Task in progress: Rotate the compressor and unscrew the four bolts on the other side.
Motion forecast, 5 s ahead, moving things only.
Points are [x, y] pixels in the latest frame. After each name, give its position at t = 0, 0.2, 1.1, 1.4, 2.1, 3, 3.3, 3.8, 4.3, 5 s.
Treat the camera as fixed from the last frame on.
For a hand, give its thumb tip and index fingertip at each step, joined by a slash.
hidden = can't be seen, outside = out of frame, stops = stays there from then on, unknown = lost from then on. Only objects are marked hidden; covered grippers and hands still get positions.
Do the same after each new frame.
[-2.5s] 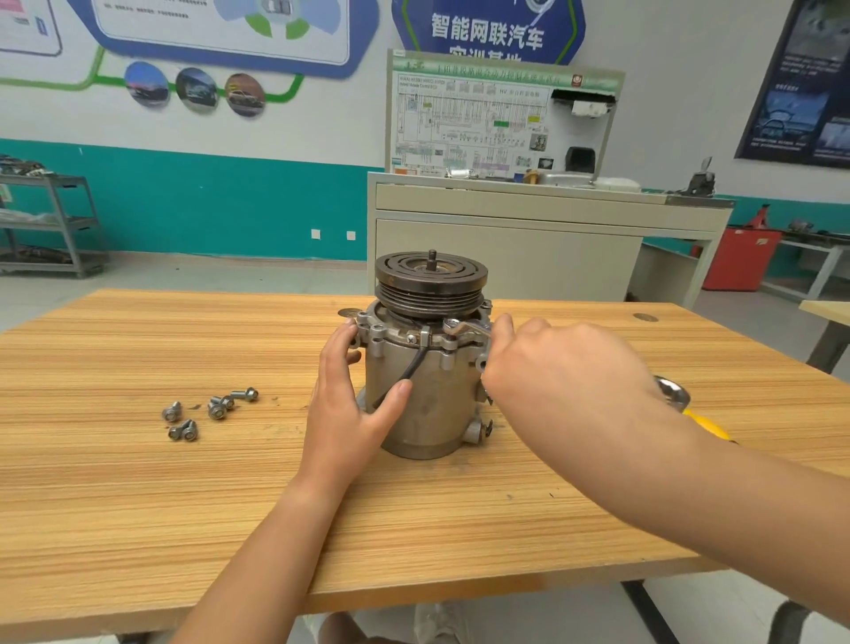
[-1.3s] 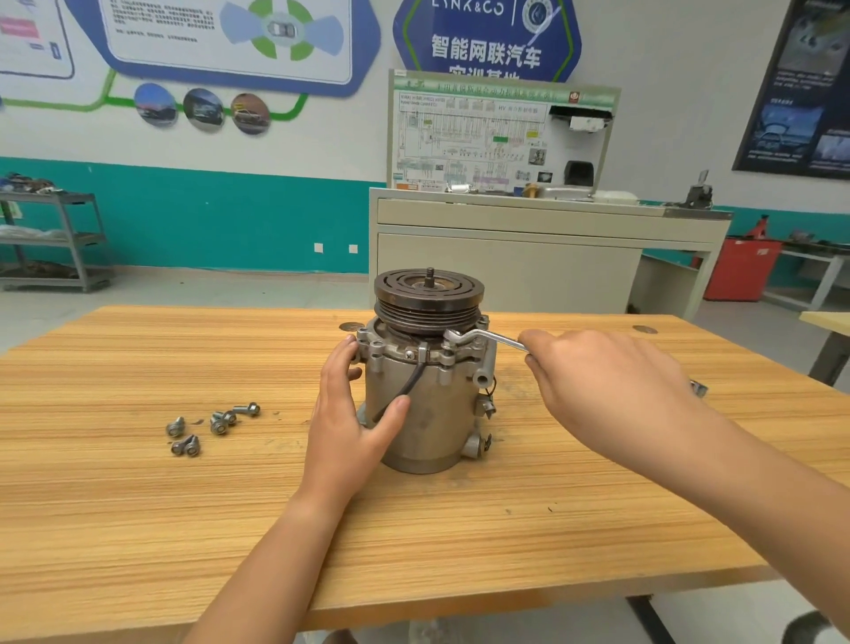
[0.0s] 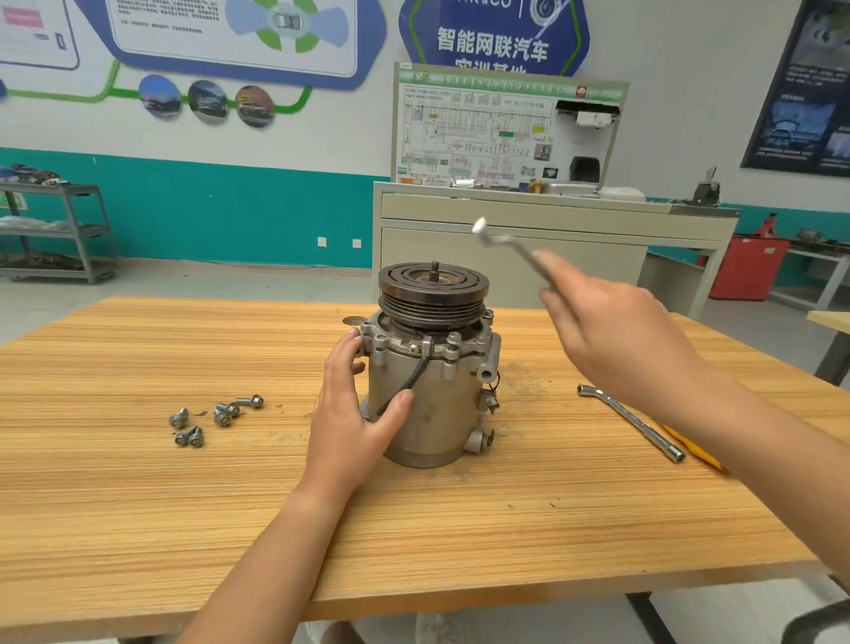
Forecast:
silver offset ring wrench: [551, 276] [567, 343] [524, 309] [554, 283] [476, 487] [547, 352] [530, 305] [559, 289] [548, 362] [511, 305]
right hand: [536, 290]/[519, 254] [550, 334]/[504, 293] [533, 299]/[512, 300] [537, 289]/[521, 248] [462, 485]/[433, 475] [537, 343]/[494, 319] [548, 286]/[504, 280] [542, 299]/[524, 257] [553, 355]/[496, 289] [514, 309]/[515, 306]

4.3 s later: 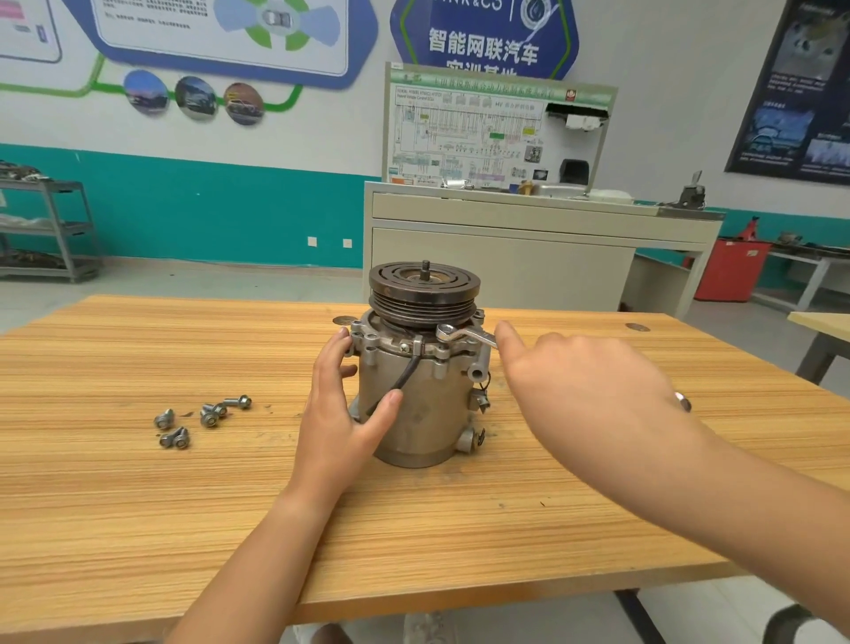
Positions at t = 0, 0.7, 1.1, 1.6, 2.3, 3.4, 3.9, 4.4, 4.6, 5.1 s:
silver offset ring wrench: [538, 361] [502, 304] [512, 398] [502, 414] [502, 419] [504, 420] [504, 418] [507, 419] [507, 417] [567, 371]
short silver flange bolt: [445, 335] [445, 338] [445, 338] [442, 330] [442, 336] hidden hidden [206, 432] stops
left hand: [398, 392]/[355, 328] [398, 392]/[358, 327] [434, 347]/[422, 336] [442, 332]/[444, 325] [454, 330]/[433, 320] [210, 453]/[207, 451] [219, 432]/[209, 402] [447, 371]/[351, 294] [471, 376]/[368, 275] [465, 367]/[365, 274]
right hand: [542, 354]/[486, 288] [504, 309]/[505, 306] [499, 354]/[497, 374] [470, 378]/[485, 395] [473, 381]/[478, 395] [474, 387]/[478, 398] [477, 384]/[479, 399] [481, 385]/[489, 410] [504, 377]/[483, 407] [539, 364]/[508, 327]

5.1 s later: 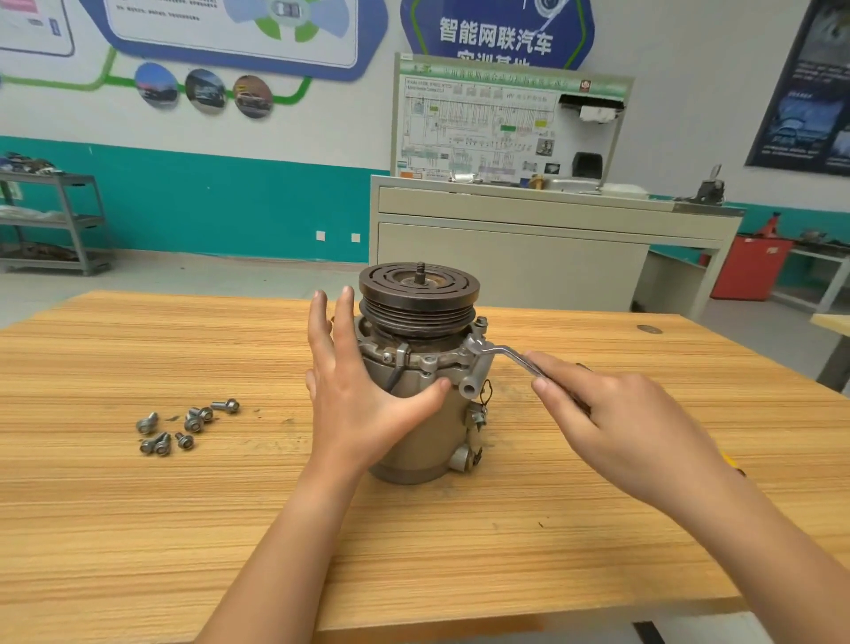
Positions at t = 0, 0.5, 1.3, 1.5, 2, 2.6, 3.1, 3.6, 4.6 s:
silver offset ring wrench: [567, 388] [554, 363] [525, 289] [558, 296] [565, 355] [544, 375] [536, 309] [578, 274] [544, 384]
left hand: [456, 380]/[349, 277] [438, 386]/[332, 303] [430, 401]/[325, 320] [427, 402]/[315, 320] [418, 398]/[307, 327] [428, 413]/[318, 339] [421, 414]/[370, 362] [420, 414]/[366, 359] [417, 410]/[350, 356]
right hand: [536, 380]/[504, 336] [530, 360]/[498, 348] [521, 296]/[522, 294] [551, 310]/[549, 307] [540, 351]/[555, 356] [550, 380]/[486, 342] [552, 294]/[528, 299] [566, 294]/[556, 276] [539, 390]/[491, 339]

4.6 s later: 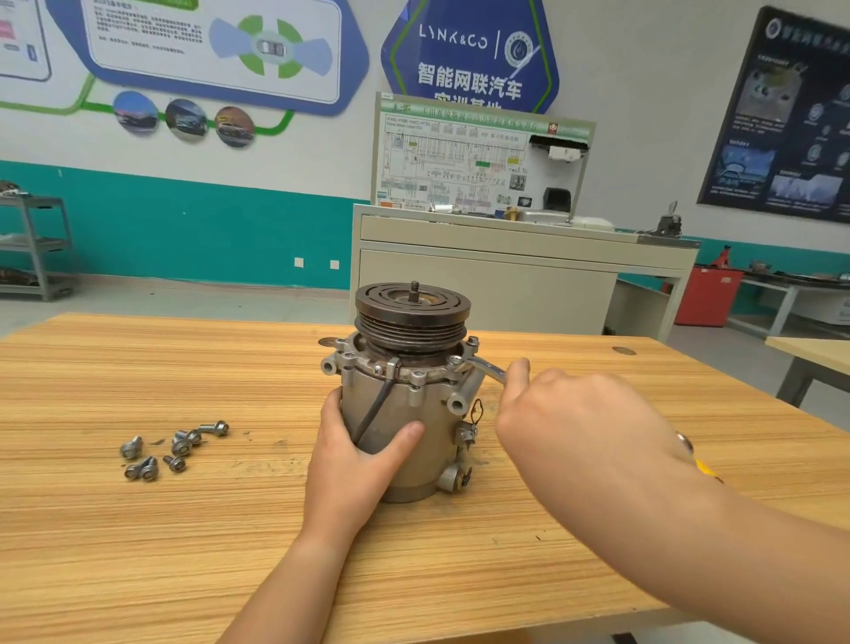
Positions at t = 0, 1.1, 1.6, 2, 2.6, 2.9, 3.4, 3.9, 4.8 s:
silver offset ring wrench: [545, 393] [563, 361] [548, 383] [531, 338] [559, 376] [557, 383] [543, 347] [484, 333] [550, 384]
right hand: [541, 398]/[492, 353] [555, 361]/[509, 318] [538, 383]/[476, 317] [530, 322]/[481, 310] [556, 387]/[508, 321] [562, 375]/[502, 308] [539, 331]/[496, 327] [501, 330]/[480, 326] [538, 368]/[487, 313]

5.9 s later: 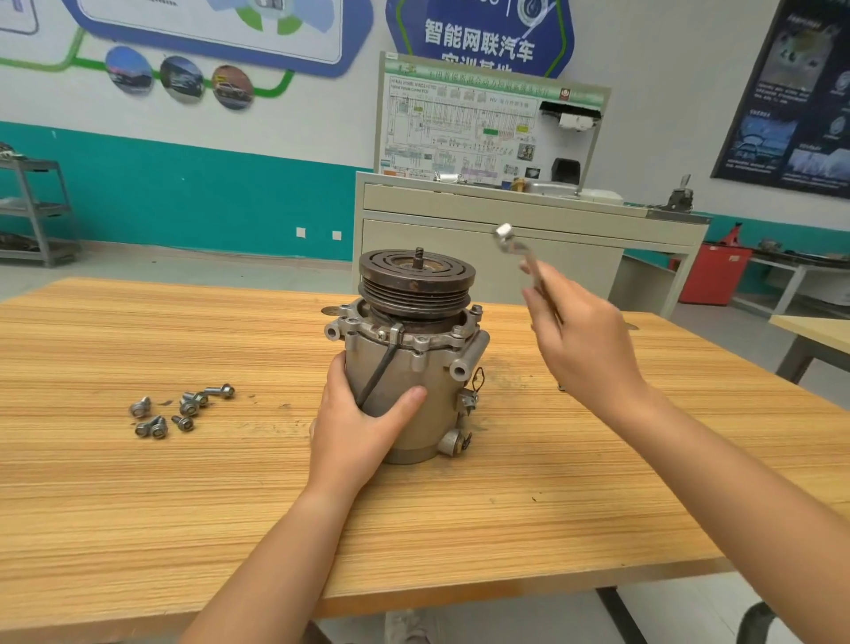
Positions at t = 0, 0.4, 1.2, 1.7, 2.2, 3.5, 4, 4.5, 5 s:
silver offset ring wrench: [543, 292] [559, 352] [558, 334] [492, 304] [559, 348] [545, 301] [536, 282] [563, 349] [559, 354]
right hand: [523, 289]/[516, 262] [535, 339]/[501, 293] [543, 320]/[508, 310] [488, 298]/[485, 301] [534, 352]/[502, 318] [558, 281]/[519, 283] [512, 260]/[510, 255] [550, 339]/[512, 291] [572, 354]/[505, 282]

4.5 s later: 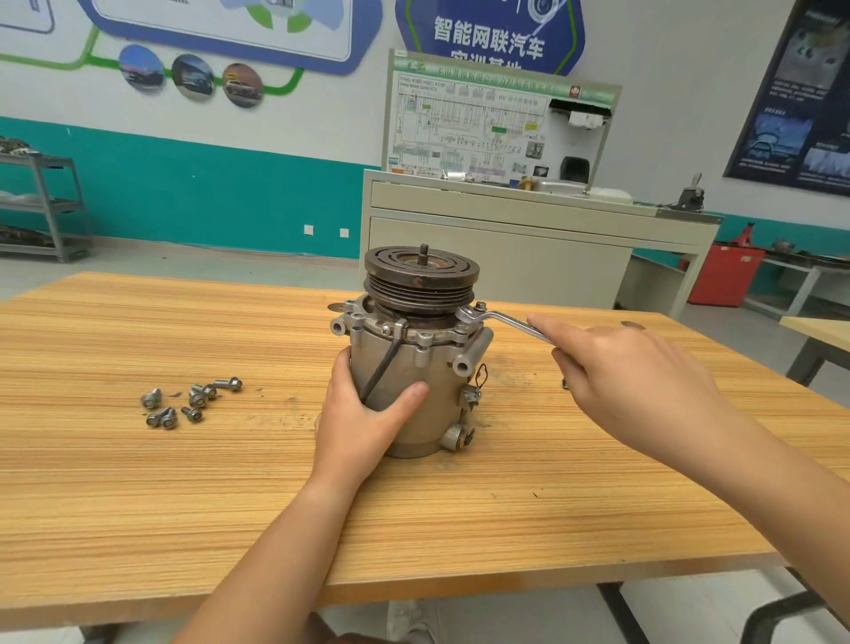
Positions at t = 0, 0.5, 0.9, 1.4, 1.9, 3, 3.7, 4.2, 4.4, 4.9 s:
silver offset ring wrench: [564, 345] [560, 350] [552, 354] [562, 308] [499, 291] [559, 348] [534, 304] [539, 304] [555, 346] [558, 334]
right hand: [552, 335]/[515, 288] [573, 349]/[508, 278] [557, 354]/[509, 284] [568, 289]/[516, 285] [502, 281]/[480, 273] [578, 344]/[513, 280] [553, 289]/[512, 284] [538, 322]/[526, 293] [576, 370]/[537, 320] [522, 337]/[505, 325]

